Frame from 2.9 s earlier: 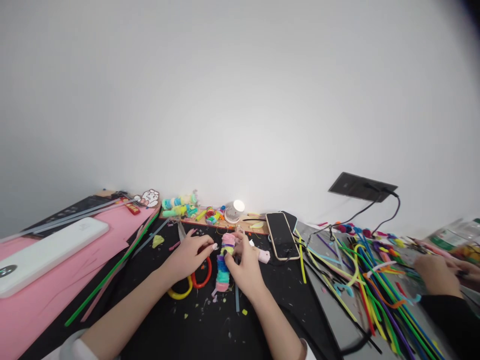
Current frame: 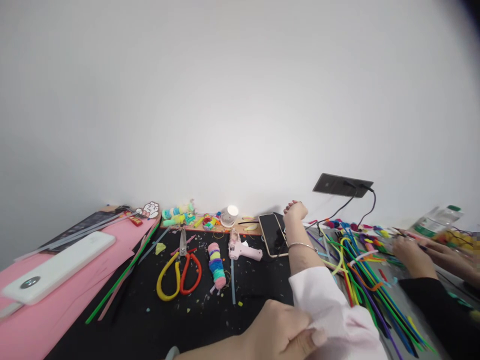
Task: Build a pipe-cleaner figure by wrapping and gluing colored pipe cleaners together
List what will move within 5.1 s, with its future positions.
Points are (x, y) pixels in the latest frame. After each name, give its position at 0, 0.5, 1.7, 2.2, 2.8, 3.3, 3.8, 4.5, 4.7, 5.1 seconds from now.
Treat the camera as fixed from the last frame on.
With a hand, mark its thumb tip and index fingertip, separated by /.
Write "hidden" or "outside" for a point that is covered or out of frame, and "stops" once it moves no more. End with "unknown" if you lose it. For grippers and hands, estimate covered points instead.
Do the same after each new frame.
multicolored striped pipe-cleaner figure: (216, 266) (216, 266) (216, 265) (217, 264) (205, 244) (206, 246) (210, 244) (213, 247) stops
left hand: (324, 346)/(294, 347) outside (216, 284)/(221, 239) (218, 278)/(222, 240) (213, 255)/(198, 219) (212, 251)/(202, 220) (213, 249)/(207, 225) (215, 255)/(210, 226) stops

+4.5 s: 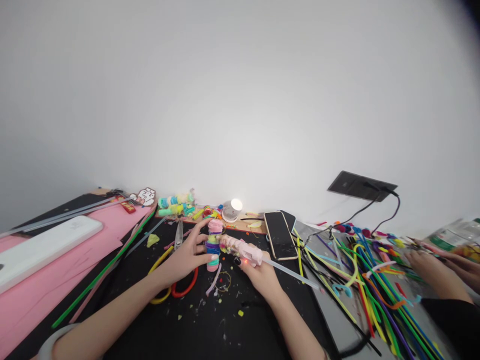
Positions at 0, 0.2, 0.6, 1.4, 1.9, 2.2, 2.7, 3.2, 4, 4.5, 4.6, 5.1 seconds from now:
multicolored striped pipe-cleaner figure: (214, 245) (214, 245) (213, 245) (212, 243) (213, 244) (212, 244) (209, 239) (204, 234) (207, 237) (208, 238) (208, 238) (212, 245)
left hand: (216, 254)/(211, 219) (217, 254)/(212, 219) (216, 254)/(212, 219) (214, 249)/(208, 217) (214, 250)/(210, 217) (215, 250)/(210, 217) (212, 244)/(203, 214) (210, 237)/(195, 211) (211, 243)/(201, 214) (212, 244)/(202, 214) (213, 244)/(204, 214) (216, 251)/(209, 218)
right hand: (240, 259)/(239, 261) (239, 259)/(238, 259) (239, 261)/(238, 256) (241, 257)/(240, 256) (241, 257)/(241, 260) (241, 257)/(240, 259) (248, 251)/(247, 245) (263, 260)/(254, 239) (237, 266)/(232, 268) (235, 267)/(232, 268) (235, 266)/(232, 269) (241, 253)/(237, 256)

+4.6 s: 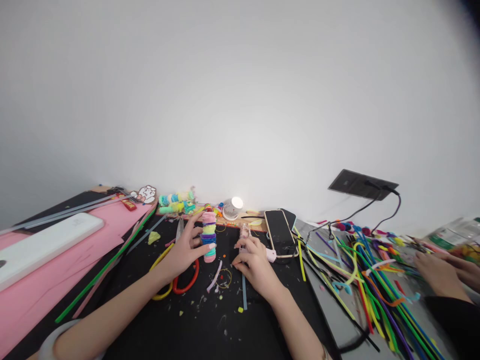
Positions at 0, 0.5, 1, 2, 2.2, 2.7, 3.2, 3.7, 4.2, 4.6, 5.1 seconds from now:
multicolored striped pipe-cleaner figure: (209, 236) (213, 242) (222, 256) (222, 258) (222, 258) (222, 258) (222, 258) (215, 240) (191, 221) (201, 227) (205, 230)
left hand: (214, 242)/(205, 212) (217, 248)/(210, 216) (225, 266)/(223, 228) (225, 268)/(224, 229) (225, 267)/(224, 229) (225, 268)/(224, 230) (225, 268)/(224, 230) (219, 247)/(209, 216) (199, 225)/(181, 204) (208, 231)/(192, 207) (210, 235)/(197, 210)
right hand: (236, 263)/(233, 266) (242, 251)/(237, 254) (244, 248)/(237, 248) (241, 249)/(234, 246) (242, 249)/(236, 246) (241, 248)/(234, 249) (240, 248)/(234, 249) (248, 248)/(241, 250) (238, 261)/(234, 262) (225, 276)/(222, 276) (226, 272)/(222, 276)

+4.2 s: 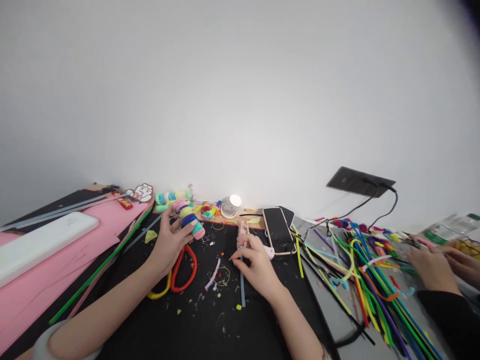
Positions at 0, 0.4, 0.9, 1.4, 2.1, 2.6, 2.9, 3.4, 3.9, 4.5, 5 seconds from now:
multicolored striped pipe-cleaner figure: (189, 219) (199, 225) (203, 228) (216, 251) (219, 261) stops
left hand: (197, 223)/(179, 202) (206, 229)/(190, 205) (207, 233)/(194, 208) (219, 257)/(216, 221) (221, 270)/(223, 231) stops
right hand: (236, 259)/(232, 260) (224, 274)/(220, 274) (225, 270)/(220, 274) (243, 248)/(236, 248) (240, 248)/(231, 250) (237, 250)/(228, 250) (235, 253)/(227, 248) (236, 253)/(228, 249) (238, 254)/(229, 250) (237, 255)/(228, 249) (241, 253)/(236, 238)

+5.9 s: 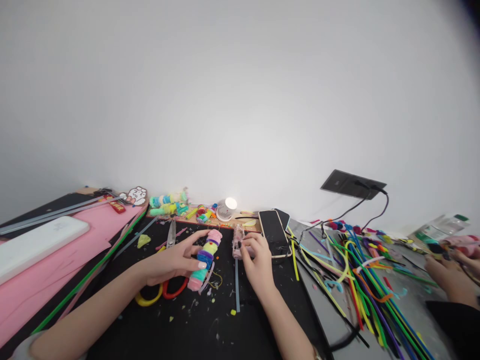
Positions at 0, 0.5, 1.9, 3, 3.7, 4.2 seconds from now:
multicolored striped pipe-cleaner figure: (205, 260) hidden (211, 260) (211, 260) (206, 247) (204, 243)
right hand: (244, 245)/(241, 250) (227, 254)/(220, 253) stops

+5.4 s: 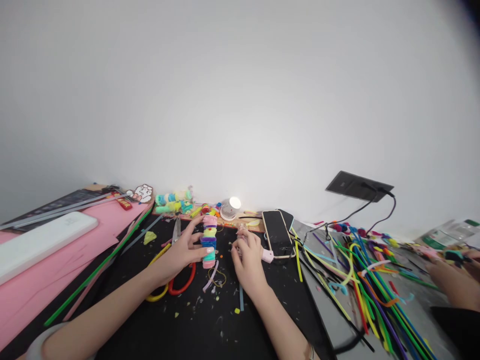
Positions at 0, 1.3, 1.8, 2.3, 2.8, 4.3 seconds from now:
right hand: (237, 248)/(230, 247) (240, 250)/(230, 244) (230, 254)/(228, 241) (240, 251)/(232, 253) (238, 257)/(231, 233) (237, 248)/(238, 259)

